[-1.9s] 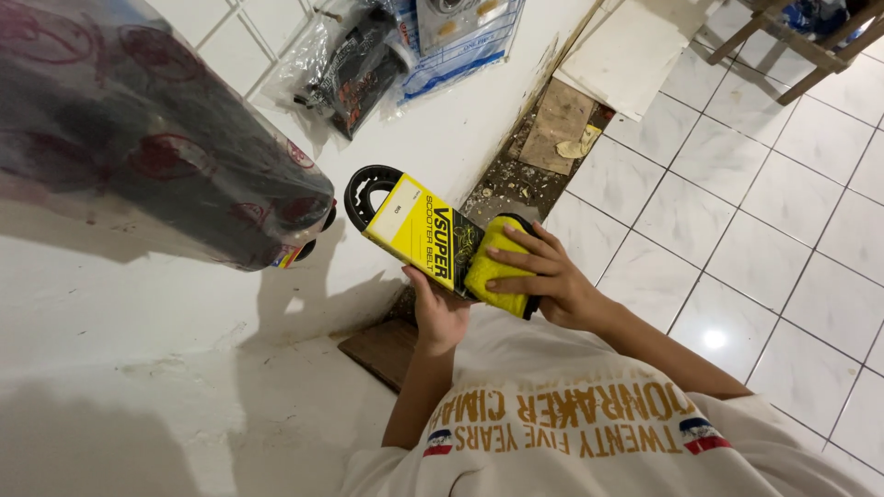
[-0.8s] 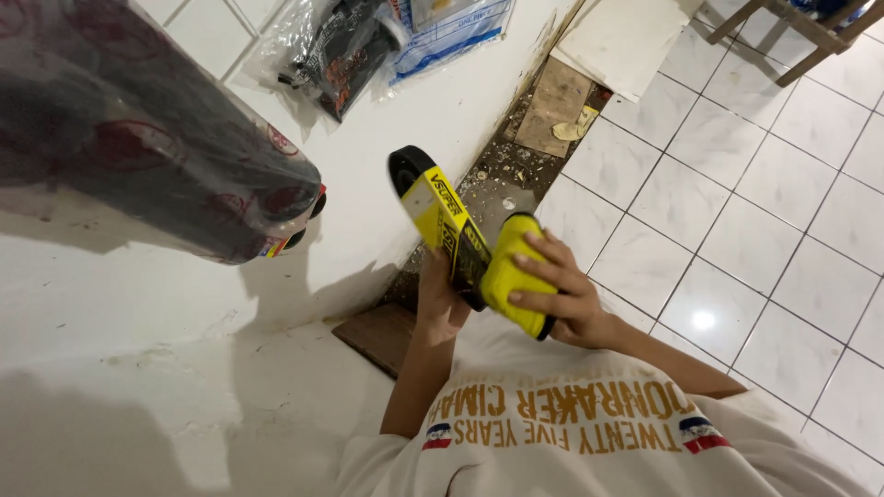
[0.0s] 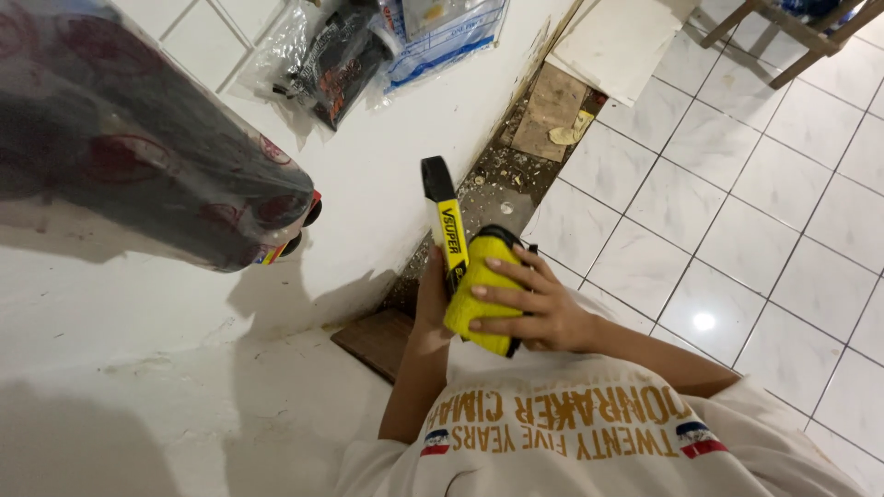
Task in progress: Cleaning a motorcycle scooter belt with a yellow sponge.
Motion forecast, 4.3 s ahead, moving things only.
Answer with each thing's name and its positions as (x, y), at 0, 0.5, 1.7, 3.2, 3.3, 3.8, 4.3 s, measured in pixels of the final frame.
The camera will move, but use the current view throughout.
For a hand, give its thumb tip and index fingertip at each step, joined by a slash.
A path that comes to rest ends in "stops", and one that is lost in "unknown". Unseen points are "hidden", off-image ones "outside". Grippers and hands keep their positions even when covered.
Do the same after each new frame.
black scooter belt in yellow sleeve: (450, 235) (497, 269) (480, 260) (471, 232) (471, 226) (491, 266) (491, 273)
yellow sponge with black edge: (488, 290) (533, 206) (510, 240) (500, 243) (501, 248) (522, 211) (522, 220)
left hand: (429, 247)/(475, 241) (479, 269)/(480, 242) (462, 251)/(494, 247) (467, 274)/(486, 246) (466, 274)/(485, 250) (469, 272)/(497, 252) (470, 272)/(500, 253)
right hand: (505, 324)/(475, 324) (549, 215)/(526, 196) (523, 265)/(488, 265) (517, 262)/(484, 255) (504, 263)/(478, 262) (501, 244)/(495, 224) (506, 249)/(489, 237)

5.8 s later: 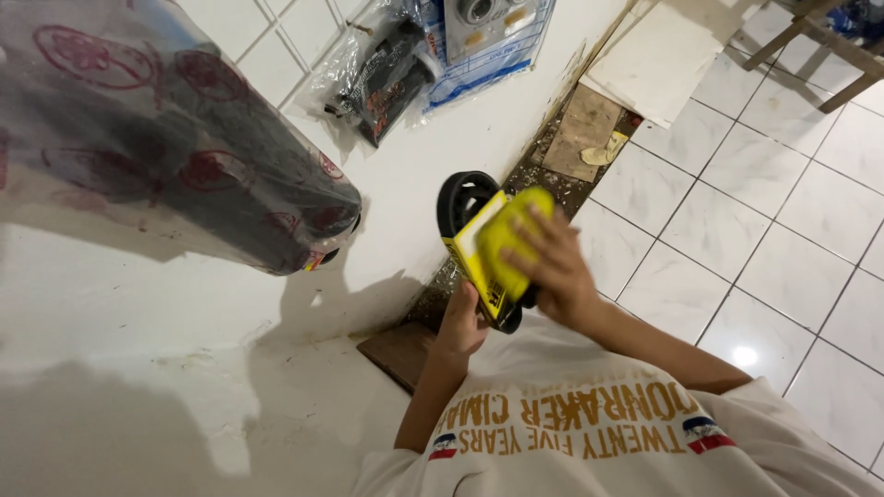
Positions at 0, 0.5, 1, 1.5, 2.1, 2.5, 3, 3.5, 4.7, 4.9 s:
black scooter belt in yellow sleeve: (479, 255) (447, 243) (450, 254) (469, 255) (482, 255) (494, 273) (486, 269) (490, 285) (520, 299) (517, 290)
yellow sponge with black edge: (517, 243) (513, 291) (547, 323) (585, 266) (523, 288) (526, 258) (511, 305) (538, 270) (566, 245) (562, 239)
left hand: (465, 284)/(494, 260) (423, 269)/(469, 236) (412, 270)/(453, 229) (462, 271)/(465, 249) (461, 264)/(503, 249) (476, 269)/(492, 257) (452, 263)/(493, 252) (465, 263)/(483, 253) (491, 268)/(504, 281) (489, 264)/(509, 276)
right hand: (522, 257)/(501, 244) (538, 312)/(495, 309) (577, 329)/(545, 309) (604, 277)/(583, 246) (531, 316)/(504, 309) (544, 280)/(513, 278) (513, 343)/(496, 341) (545, 320)/(522, 289) (609, 263)/(558, 241) (575, 261)/(556, 232)

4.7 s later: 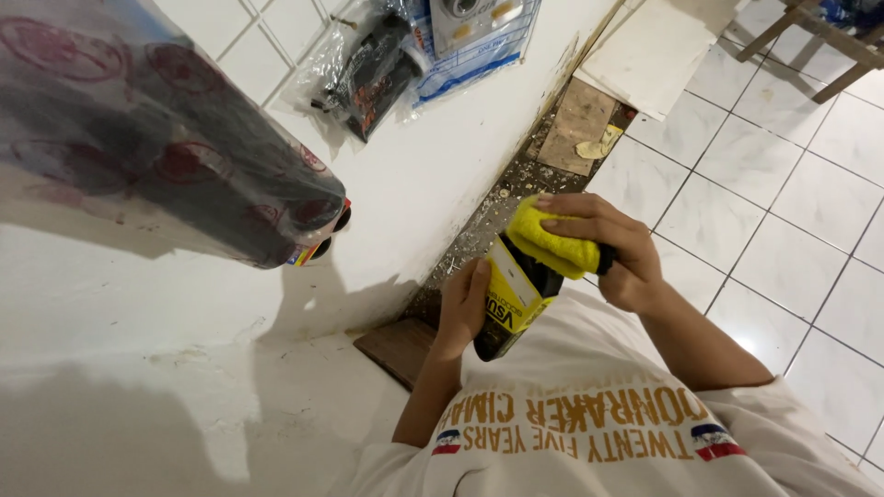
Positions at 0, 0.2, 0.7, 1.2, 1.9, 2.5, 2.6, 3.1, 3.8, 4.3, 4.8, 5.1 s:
black scooter belt in yellow sleeve: (514, 294) (510, 285) (491, 280) (479, 253) (504, 289) (522, 292) (519, 294) (503, 301) (491, 280) (472, 247) (473, 241) (498, 287)
yellow sponge with black edge: (555, 237) (550, 231) (520, 255) (538, 248) (537, 222) (569, 216) (568, 224) (532, 253) (523, 253) (522, 307) (504, 307) (520, 252)
left hand: (484, 262)/(498, 276) (482, 259)/(503, 271) (466, 255)/(498, 250) (454, 248)/(486, 244) (477, 268)/(488, 256) (494, 269)/(509, 274) (491, 267)/(507, 268) (485, 266)/(507, 265) (472, 260)/(502, 252) (456, 253)/(491, 256) (459, 250)/(495, 251) (479, 261)/(509, 255)
right hand: (598, 255)/(547, 233) (563, 254)/(545, 225) (552, 278)/(511, 274) (547, 281)/(529, 255) (559, 208)/(531, 195) (591, 206)/(562, 193) (591, 224)/(563, 214) (573, 301)/(520, 273) (540, 292)/(510, 255) (536, 349)/(503, 328) (519, 338)/(483, 328) (560, 306)/(506, 270)

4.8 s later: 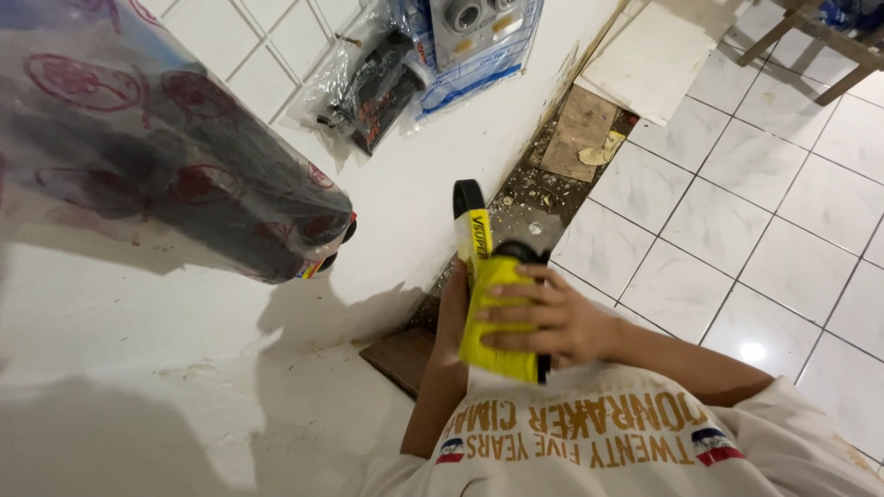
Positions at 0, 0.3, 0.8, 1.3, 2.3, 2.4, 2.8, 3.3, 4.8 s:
black scooter belt in yellow sleeve: (475, 248) (501, 294) (491, 268) (469, 249) (501, 284) (503, 287) (507, 290) (509, 262) (511, 263)
yellow sponge with black edge: (507, 313) (521, 259) (528, 252) (520, 278) (531, 230) (532, 229) (538, 223) (533, 245) (557, 205)
left hand: (461, 258)/(497, 257) (481, 268)/(511, 261) (473, 267)/(489, 248) (461, 282)/(457, 244) (498, 295)/(494, 258) (498, 295)/(492, 257) (500, 294)/(495, 259) (503, 297)/(495, 262) (493, 293)/(488, 256)
right hand: (522, 344)/(486, 335) (562, 312)/(508, 277) (542, 309)/(512, 268) (534, 303)/(510, 286) (499, 266)/(500, 245) (497, 266)/(498, 244) (511, 256)/(505, 236) (510, 275)/(505, 254) (531, 231)/(525, 216)

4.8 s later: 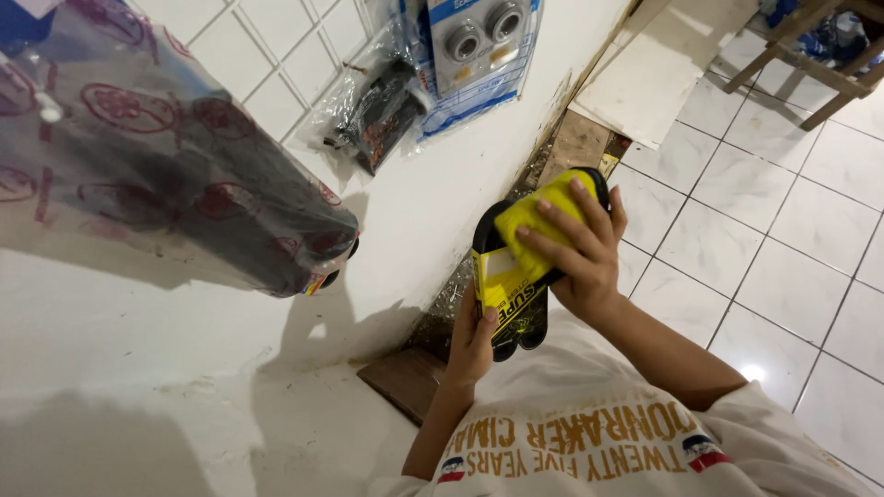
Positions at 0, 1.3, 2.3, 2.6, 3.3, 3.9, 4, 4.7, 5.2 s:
black scooter belt in yellow sleeve: (508, 280) (466, 276) (506, 289) (504, 265) (482, 268) (493, 285) (492, 285) (493, 285) (483, 260)
yellow sponge with black edge: (550, 224) (526, 297) (542, 256) (526, 293) (512, 302) (518, 249) (516, 249) (515, 260) (509, 307)
left hand: (491, 310)/(485, 274) (435, 304)/(448, 261) (483, 306)/(495, 274) (465, 301)/(487, 275) (449, 300)/(474, 278) (474, 305)/(501, 277) (474, 303)/(496, 276) (473, 304)/(491, 276) (448, 294)/(480, 274)
right hand: (526, 249)/(520, 235) (530, 321)/(505, 309) (527, 278)/(524, 251) (532, 316)/(505, 297) (530, 326)/(489, 315) (527, 269)/(509, 236) (533, 272)/(511, 233) (515, 289)/(498, 257) (517, 338)/(481, 332)

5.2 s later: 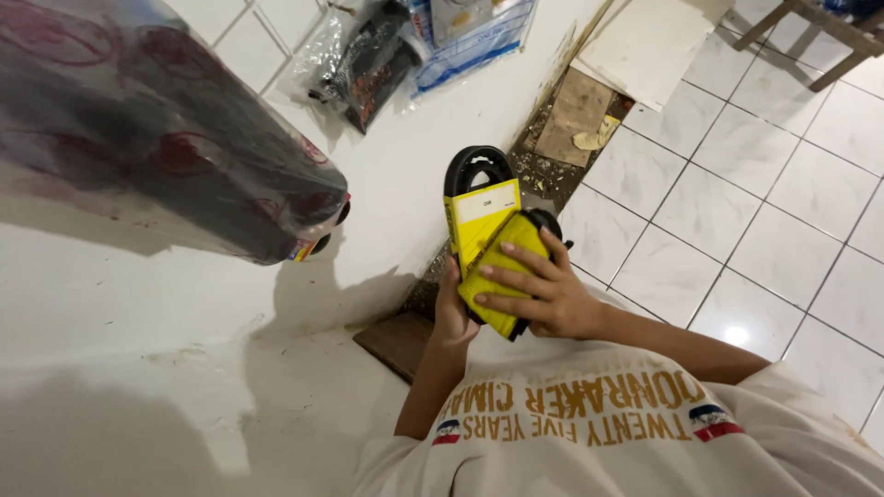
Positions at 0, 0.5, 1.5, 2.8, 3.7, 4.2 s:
black scooter belt in yellow sleeve: (482, 225) (493, 217) (469, 225) stops
yellow sponge with black edge: (508, 272) (509, 262) (517, 267) (507, 274) (529, 239) (519, 243)
left hand: (445, 260)/(478, 239) (465, 268)/(494, 249) (437, 257)/(470, 237) (437, 256)/(476, 234) stops
right hand: (515, 304)/(479, 296) (521, 285)/(483, 265) (538, 291)/(491, 292) (532, 299)/(484, 293) (527, 272)/(506, 254) (517, 273)/(496, 254)

